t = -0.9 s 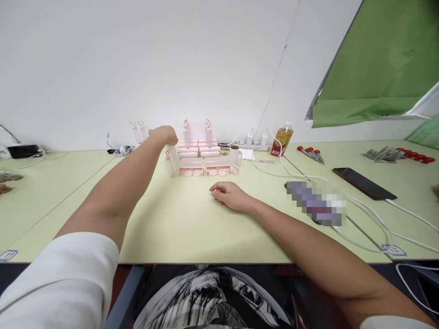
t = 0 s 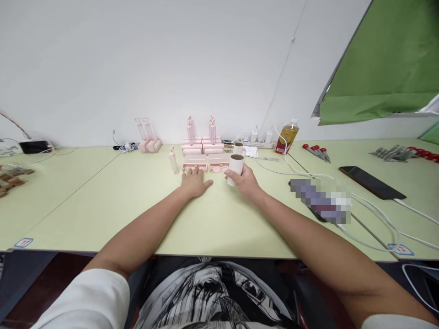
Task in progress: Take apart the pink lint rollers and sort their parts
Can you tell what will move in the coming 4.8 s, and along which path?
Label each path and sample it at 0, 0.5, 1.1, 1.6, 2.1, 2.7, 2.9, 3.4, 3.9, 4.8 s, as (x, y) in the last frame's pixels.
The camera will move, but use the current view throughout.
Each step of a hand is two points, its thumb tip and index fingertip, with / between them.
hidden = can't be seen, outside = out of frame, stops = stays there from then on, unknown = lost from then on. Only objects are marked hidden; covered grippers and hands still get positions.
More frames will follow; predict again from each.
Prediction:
white lint roll: (235, 170) (229, 176) (227, 177) (224, 182) (219, 185) (219, 184) (224, 181) (227, 180) (230, 180) (220, 179)
pink round end cap: hidden hidden (209, 176) (204, 175) (209, 180) (210, 180) (217, 173) (222, 170) (228, 167) hidden
left hand: (212, 180)/(204, 172) (208, 178)/(204, 172) (211, 185)/(211, 182) (209, 176)/(202, 176) (223, 189)/(212, 180) (225, 190)/(217, 177) (222, 183)/(210, 159) (219, 179)/(220, 166) (200, 179)/(195, 179) (201, 158)/(203, 173)
right hand: (225, 170)/(228, 168) (220, 180)/(222, 175) (219, 182)/(221, 176) (218, 191)/(219, 184) (215, 196)/(214, 191) (215, 196)/(213, 188) (216, 185)/(218, 183) (219, 180)/(219, 173) (223, 174)/(226, 168) (222, 180)/(227, 175)

